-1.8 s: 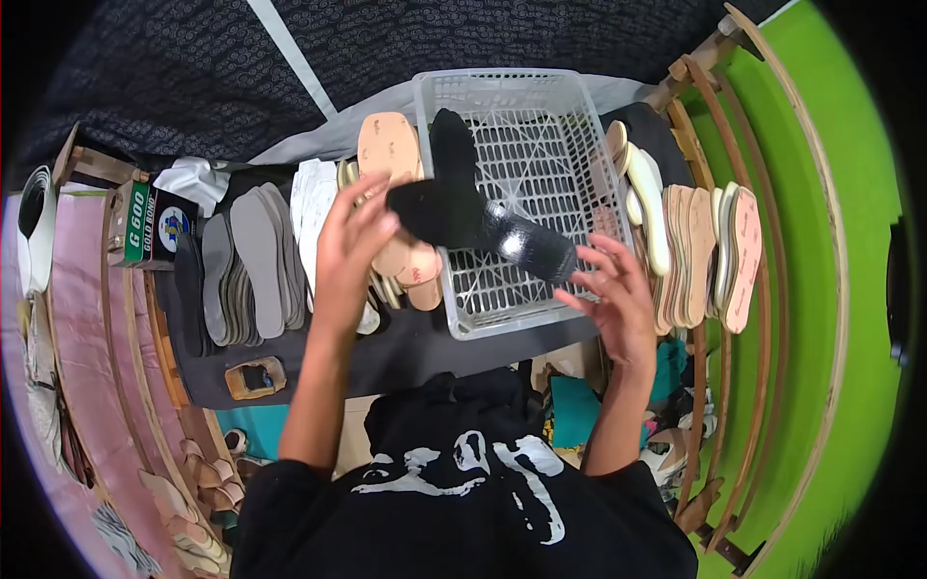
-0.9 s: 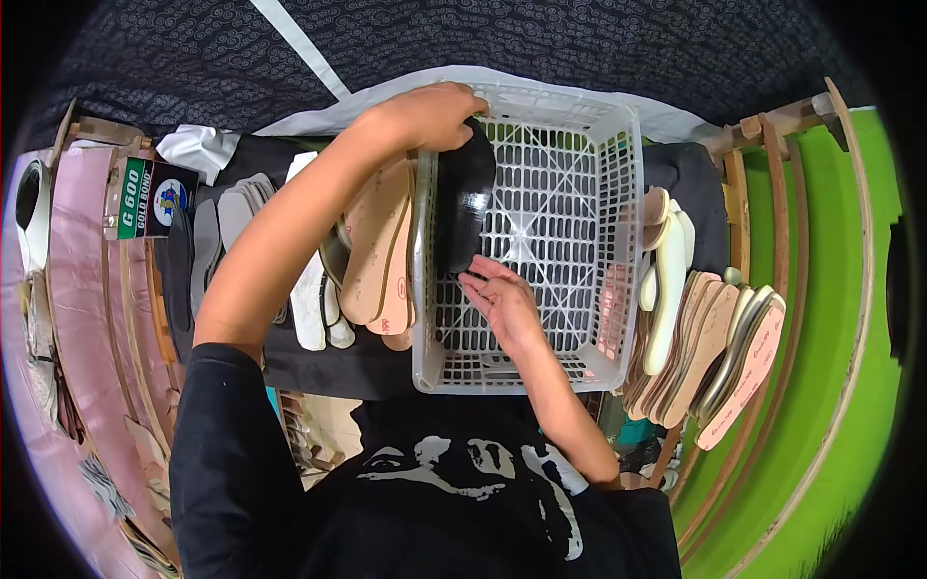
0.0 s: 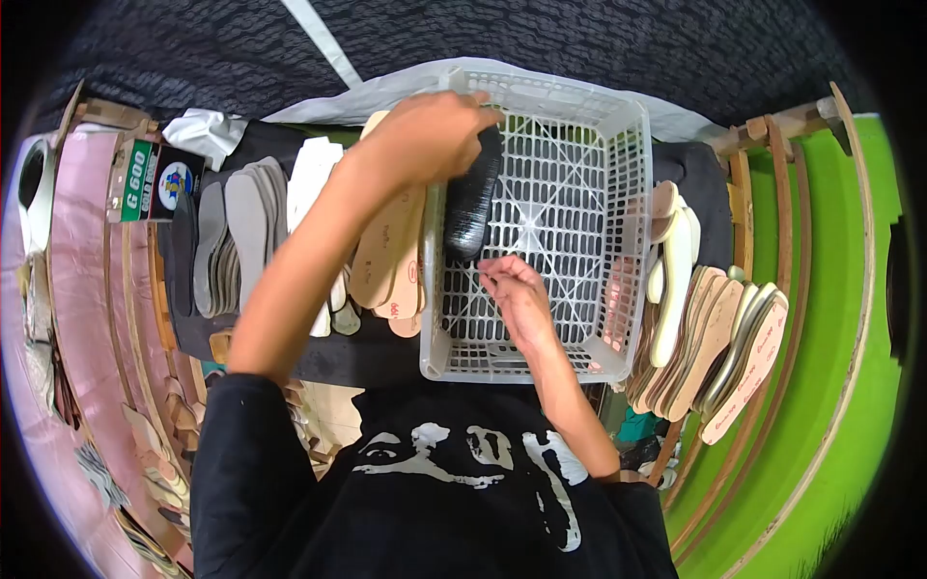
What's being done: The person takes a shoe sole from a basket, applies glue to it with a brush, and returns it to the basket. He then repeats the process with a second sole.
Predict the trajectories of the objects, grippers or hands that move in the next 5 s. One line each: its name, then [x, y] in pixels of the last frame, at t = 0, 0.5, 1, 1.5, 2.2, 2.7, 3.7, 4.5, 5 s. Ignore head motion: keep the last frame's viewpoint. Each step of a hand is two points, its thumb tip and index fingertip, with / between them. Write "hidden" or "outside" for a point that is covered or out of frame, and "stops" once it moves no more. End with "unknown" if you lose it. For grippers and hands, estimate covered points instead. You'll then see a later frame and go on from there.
black shoe sole: [183, 253] [183, 253] [183, 253] [183, 253] [183, 253] [175, 262] [330, 368] [320, 365] [320, 365]
left hand: [458, 138]/[489, 118] [326, 379]/[329, 369] [320, 383]/[316, 355] [184, 348]/[169, 331] [179, 316]/[157, 295] [155, 306]/[171, 290] [263, 370]/[288, 365] [235, 373]/[203, 345] [240, 368]/[217, 332]
right hand: [493, 289]/[486, 268] [390, 381]/[376, 376] [359, 395]/[344, 369] [199, 383]/[187, 369] [180, 327]/[188, 294] [161, 320]/[172, 300] [385, 370]/[385, 362] [260, 371]/[261, 340] [227, 364]/[224, 354]

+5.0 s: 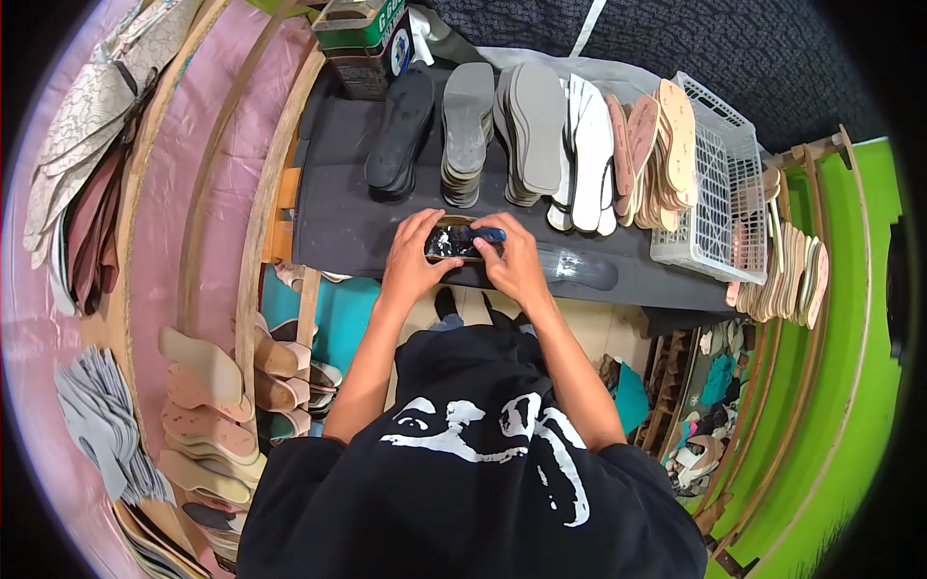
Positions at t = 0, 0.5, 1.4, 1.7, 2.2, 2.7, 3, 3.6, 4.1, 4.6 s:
black shoe sole: [547, 266] [547, 266] [568, 272] [563, 272] [563, 269] [563, 267] [566, 273] stops
blue-handled glue brush: [479, 234] [527, 246] [616, 270] [594, 270] [560, 283] [552, 286] [624, 275] [642, 284] [648, 264] [648, 263]
left hand: [459, 264]/[441, 211] [459, 264]/[443, 212] [523, 286]/[531, 257] [519, 292]/[529, 264] [518, 292]/[526, 269] [515, 293]/[519, 279] stops
right hand: [479, 240]/[478, 226] [522, 249]/[524, 242] [611, 265]/[619, 261] [590, 265]/[597, 260] [554, 281]/[559, 275] [554, 289]/[558, 281] [620, 271]/[626, 270] [635, 281]/[639, 277] [642, 262]/[649, 258] [640, 262]/[649, 256]

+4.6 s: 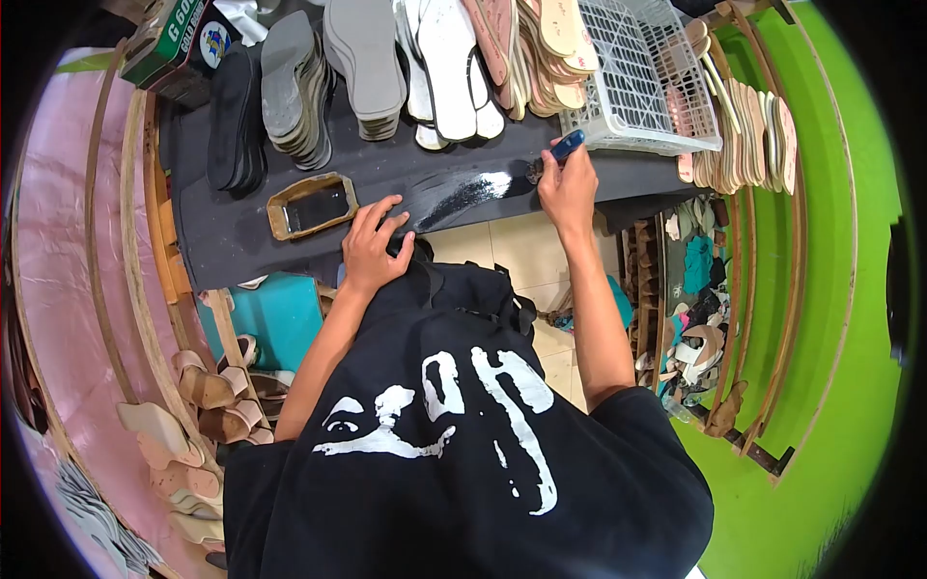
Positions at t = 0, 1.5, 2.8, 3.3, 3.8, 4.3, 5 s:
black shoe sole: [461, 194] [461, 193] [487, 182] [480, 187] [480, 182] [467, 187] [479, 182]
blue-handled glue brush: [558, 153] [514, 165] [530, 177] [522, 189] [470, 206] [483, 169] [508, 137]
left hand: [408, 234]/[404, 218] [409, 235]/[406, 218] [441, 220]/[437, 196] [419, 229]/[419, 214] [415, 223]/[417, 214] [414, 222]/[414, 213] unknown
right hand: [547, 155]/[556, 145] [502, 166]/[509, 158] [524, 181]/[531, 169] [508, 192]/[516, 186] [463, 206]/[470, 199] [476, 175]/[480, 163] [490, 140]/[499, 132]

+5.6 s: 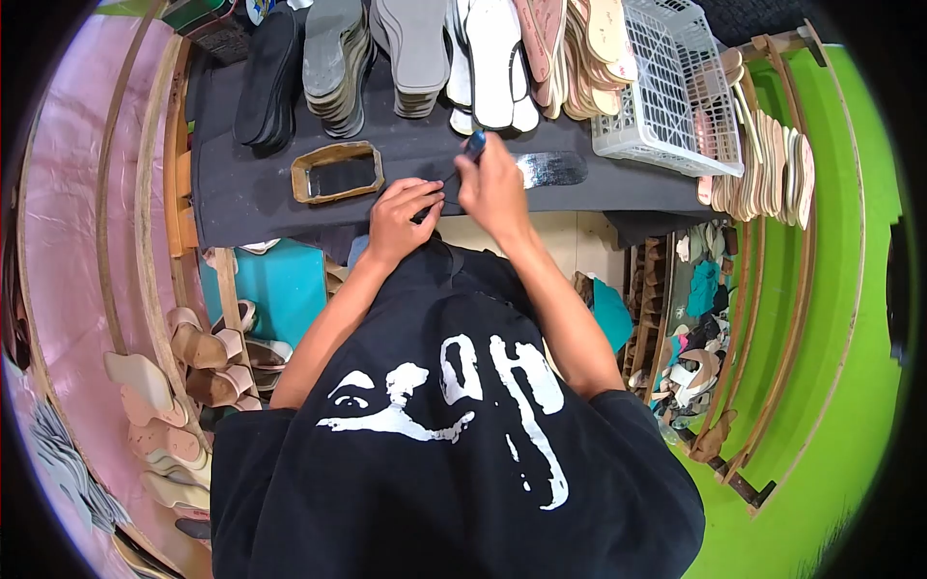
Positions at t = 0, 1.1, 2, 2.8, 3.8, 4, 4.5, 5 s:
black shoe sole: [519, 171] [508, 173] [502, 174] [506, 176] [490, 179] stops
blue-handled glue brush: [471, 152] [454, 165] [450, 177] [450, 172] [464, 202] [473, 185] [476, 179] [477, 173]
left hand: [437, 204]/[441, 195] [419, 198]/[416, 193] [437, 222]/[426, 176] [442, 223]/[426, 170] [442, 220]/[430, 171] [442, 222]/[430, 176] [445, 224]/[433, 193] [442, 217]/[433, 195]
right hand: [468, 158]/[478, 145] [445, 175]/[452, 162] [442, 191]/[448, 177] [439, 187]/[445, 174] [457, 199]/[459, 192] [461, 189]/[465, 181] [461, 184]/[468, 175] [457, 181]/[468, 174]

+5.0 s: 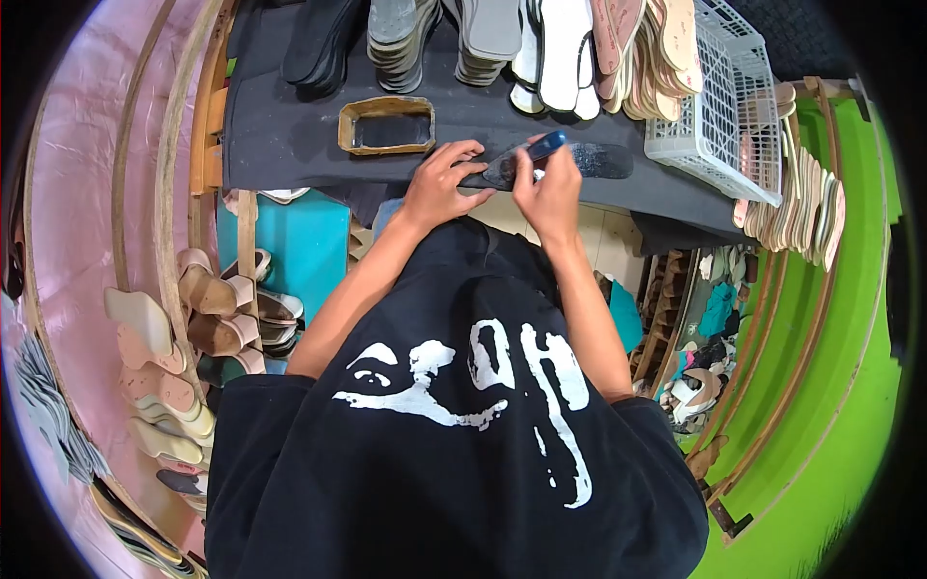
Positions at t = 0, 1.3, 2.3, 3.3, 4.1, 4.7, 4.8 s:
blue-handled glue brush: [536, 151] [515, 183] [534, 152] [580, 170] [539, 168] [557, 158] [618, 150]
right hand: [515, 155]/[527, 150] [507, 179]/[519, 177] [520, 156]/[531, 149] [587, 175]/[594, 162] [536, 167]/[542, 160] [547, 160]/[552, 152] [604, 143]/[611, 144]

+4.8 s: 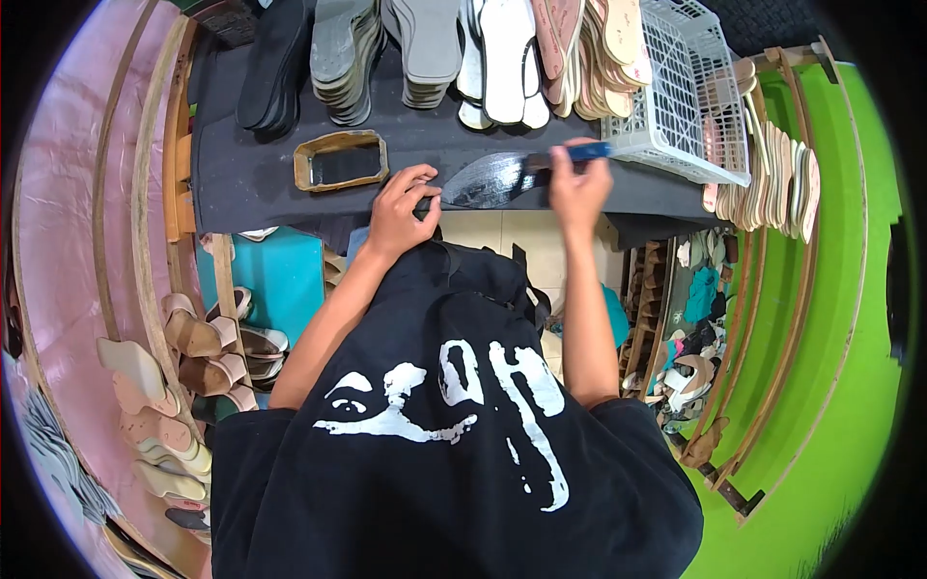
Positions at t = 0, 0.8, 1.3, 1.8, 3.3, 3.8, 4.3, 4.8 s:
blue-handled glue brush: [571, 155] [482, 169] [448, 175] [485, 163] [481, 179] [539, 164] [578, 163] [601, 168]
left hand: [436, 199]/[436, 192] [433, 194]/[430, 188] [411, 179]/[419, 174] [412, 179]/[422, 173] [441, 202]/[440, 186] stops
right hand: [556, 150]/[563, 149] [497, 165]/[495, 154] [463, 172]/[460, 159] [470, 170]/[473, 161] [485, 175]/[493, 167] [554, 172]/[550, 150] [585, 167]/[586, 154] [585, 165]/[591, 159]

